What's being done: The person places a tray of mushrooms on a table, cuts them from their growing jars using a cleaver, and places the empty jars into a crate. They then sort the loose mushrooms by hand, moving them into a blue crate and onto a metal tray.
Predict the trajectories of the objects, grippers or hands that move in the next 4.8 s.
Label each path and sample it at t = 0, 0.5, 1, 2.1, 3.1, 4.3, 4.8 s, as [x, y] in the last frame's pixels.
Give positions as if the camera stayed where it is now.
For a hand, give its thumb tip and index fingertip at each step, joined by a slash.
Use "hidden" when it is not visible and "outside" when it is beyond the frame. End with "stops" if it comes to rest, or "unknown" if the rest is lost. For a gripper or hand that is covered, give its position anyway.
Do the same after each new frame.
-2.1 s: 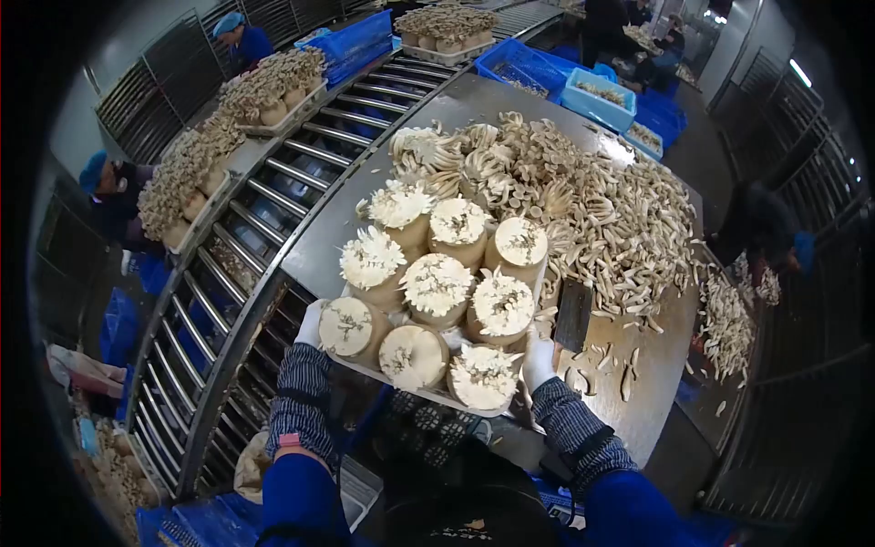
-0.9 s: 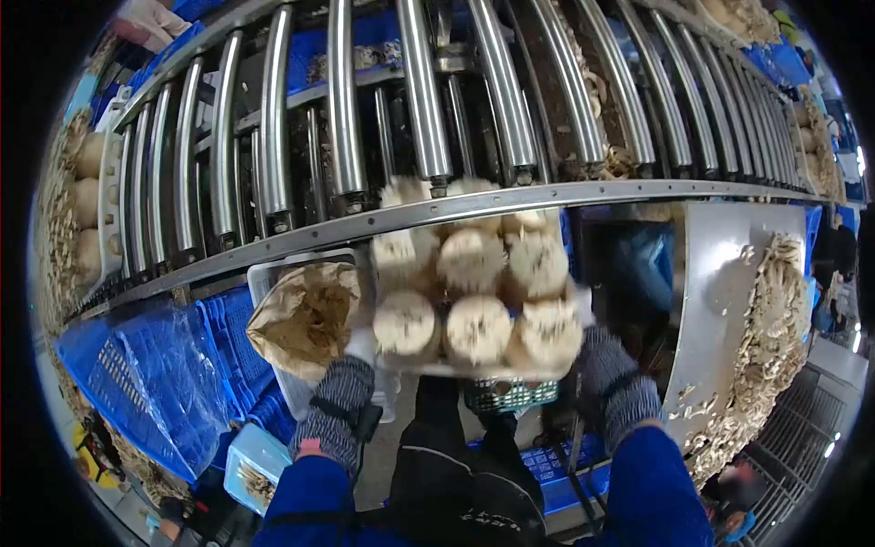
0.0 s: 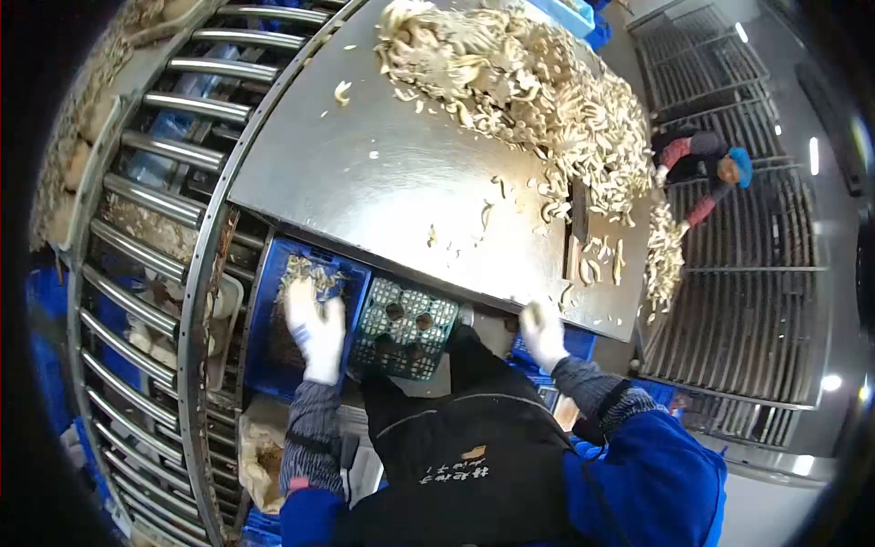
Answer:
cleaver with wooden handle: [578, 222] [591, 210] [526, 263] [555, 241] stops
small bunch of mushrooms: hidden [566, 209] [566, 209] [584, 188] [592, 212] stops
left hand: [335, 302]/[312, 282] [515, 222]/[508, 194] [454, 165]/[443, 164] [456, 237]/[453, 240] [587, 208]/[582, 202] [595, 228]/[593, 229] [588, 217]/[583, 208]
right hand: [528, 312]/[530, 304] [593, 250]/[594, 253] [566, 302]/[569, 294] [578, 209]/[577, 187] [600, 213]/[593, 213] [601, 224]/[597, 208] [603, 210]/[599, 205]

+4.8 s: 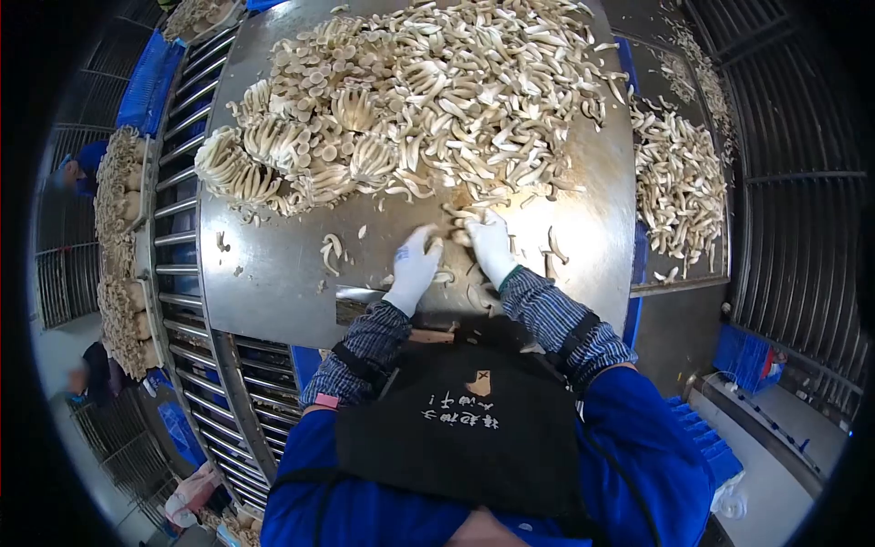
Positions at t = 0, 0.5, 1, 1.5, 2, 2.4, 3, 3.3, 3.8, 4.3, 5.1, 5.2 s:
pale mushroom cluster: [375, 157] [366, 151] [417, 237] [426, 270] [442, 283] [438, 265] [426, 254] [429, 250] [430, 244] [437, 263] hidden hidden
beige mushroom cluster: [325, 183] [325, 183] [325, 183] [325, 183] [325, 183] [325, 183] [325, 183] [325, 183] [325, 183] [325, 183] [357, 182] [359, 185]
left hand: [436, 242]/[433, 230] [383, 158]/[353, 138] [415, 247]/[407, 231] [409, 256]/[430, 250] [425, 255]/[442, 261] [443, 262]/[436, 257] [417, 253]/[424, 247] [421, 247]/[424, 240] [418, 247]/[420, 236] [425, 253]/[434, 243] [406, 180]/[371, 172] [410, 191]/[384, 173]
right hand: [467, 217]/[462, 210] [428, 300]/[421, 285] [426, 240]/[433, 213] [427, 259]/[426, 246] [437, 264]/[433, 258] [445, 250]/[440, 250] [434, 243]/[432, 247] [435, 235]/[436, 238] [444, 222]/[446, 224] [440, 248]/[445, 248] [639, 355]/[636, 353] [640, 355]/[638, 356]

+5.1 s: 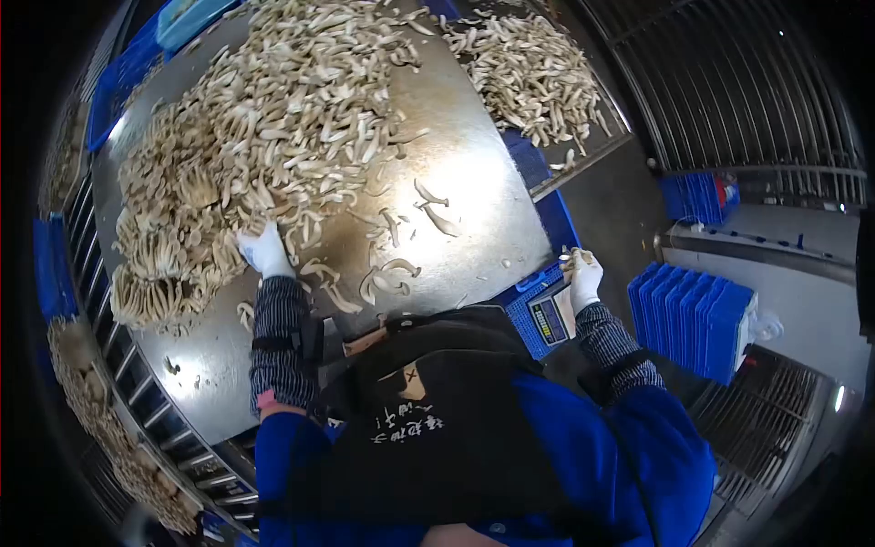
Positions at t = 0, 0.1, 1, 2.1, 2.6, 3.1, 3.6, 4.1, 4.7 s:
beige mushroom cluster: [235, 246] [235, 249] [300, 321] [310, 293] [310, 286] [312, 286] [305, 286] stops
left hand: [268, 220]/[239, 231] [272, 228]/[246, 225] [278, 327]/[283, 310] [307, 290]/[295, 279] [321, 284]/[301, 268] [322, 292]/[306, 272] [310, 298]/[296, 279] [304, 299]/[302, 285] [307, 290]/[306, 281]
right hand: [575, 248]/[571, 247] [576, 247]/[575, 249] [328, 225]/[336, 216] [323, 286]/[312, 279] [317, 271]/[308, 260] [311, 277]/[309, 270] [313, 267]/[314, 265] [312, 279]/[302, 264] [303, 271]/[304, 271]

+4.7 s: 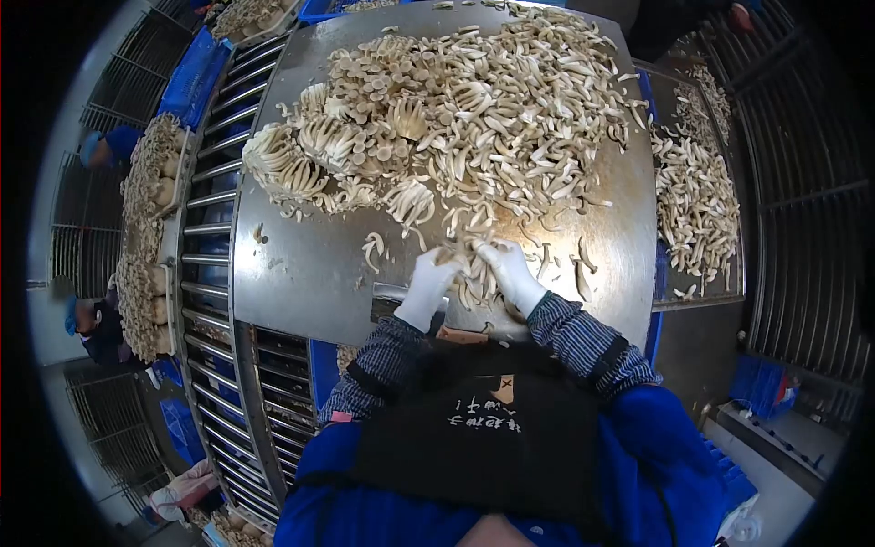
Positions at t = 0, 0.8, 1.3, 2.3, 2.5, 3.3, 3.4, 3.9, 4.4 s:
white-stemmed mushroom cluster: [409, 201] [409, 201] [409, 201] [438, 209] [409, 242] [463, 249] [466, 254] [442, 249] [475, 262]
left hand: [465, 261]/[466, 254] [453, 256]/[461, 245] [454, 252]/[450, 258] [329, 298]/[306, 291] [419, 250]/[406, 224] [471, 261]/[452, 233] [480, 267]/[457, 237] [453, 252]/[441, 231] [476, 268]/[474, 247]
right hand: [476, 245]/[472, 245] [478, 241]/[478, 234] [475, 224]/[470, 229] [428, 218]/[434, 202] [416, 253]/[426, 230] [475, 249]/[471, 241] [471, 253]/[471, 238] [482, 245]/[483, 238] [490, 257]/[487, 243]

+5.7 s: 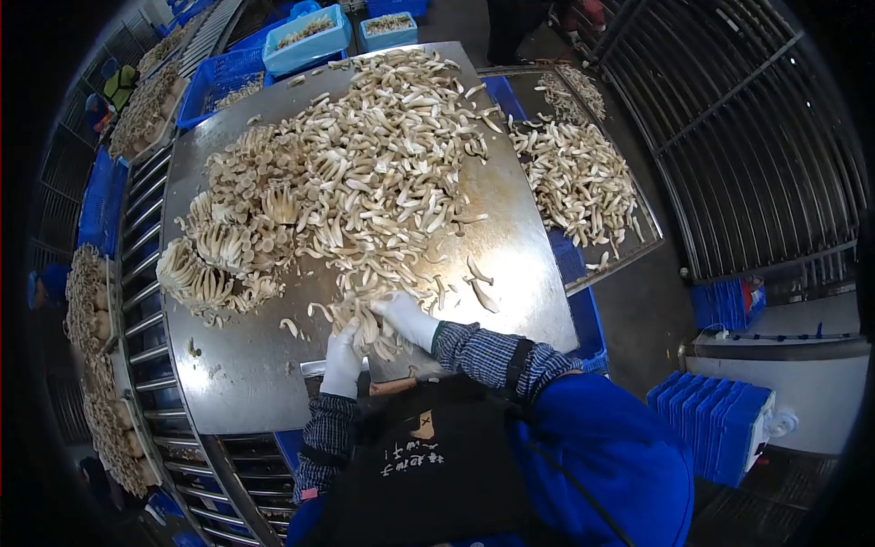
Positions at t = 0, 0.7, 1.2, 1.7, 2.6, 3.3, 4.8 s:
left hand: [355, 321]/[356, 308] [373, 330]/[365, 307] [364, 319]/[357, 303] [353, 322]/[347, 302] [356, 319]/[358, 311] [343, 318]/[344, 308] [366, 309]/[373, 310]
right hand: [370, 307]/[367, 309] [370, 306]/[371, 294] [368, 307]/[367, 297] [375, 300]/[375, 293] [371, 314]/[368, 303] [371, 306]/[374, 313] [365, 299]/[359, 300]

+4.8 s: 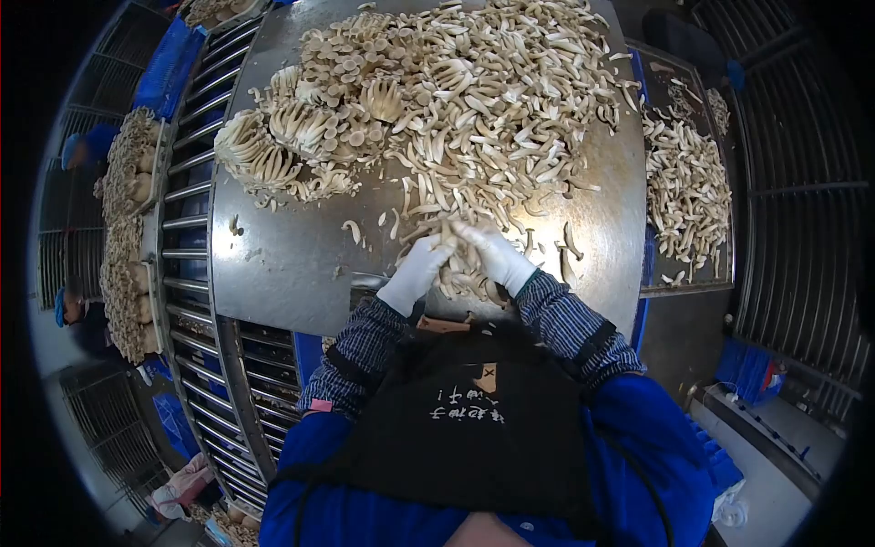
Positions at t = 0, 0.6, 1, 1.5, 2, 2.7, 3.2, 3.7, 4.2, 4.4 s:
tan mushroom cluster: [381, 98] [381, 98] [381, 98] [381, 98] [381, 98] [381, 98] [371, 92] [446, 218] [450, 249] [448, 250]
left hand: [455, 245]/[461, 247] [469, 111]/[452, 67] [456, 88]/[455, 68] [462, 175]/[479, 177] [458, 226]/[462, 229] [426, 183]/[426, 163] [388, 95]/[357, 82] [448, 216]/[445, 203] [452, 250]/[445, 231] [442, 248]/[444, 235]
right hand: [458, 234]/[449, 231] [484, 219]/[491, 185] [445, 215]/[438, 208] [466, 200]/[470, 186] [489, 225]/[484, 221] [431, 272]/[425, 241] [480, 144]/[475, 141] [481, 198]/[470, 200] [461, 236]/[455, 237] [466, 232]/[459, 234]

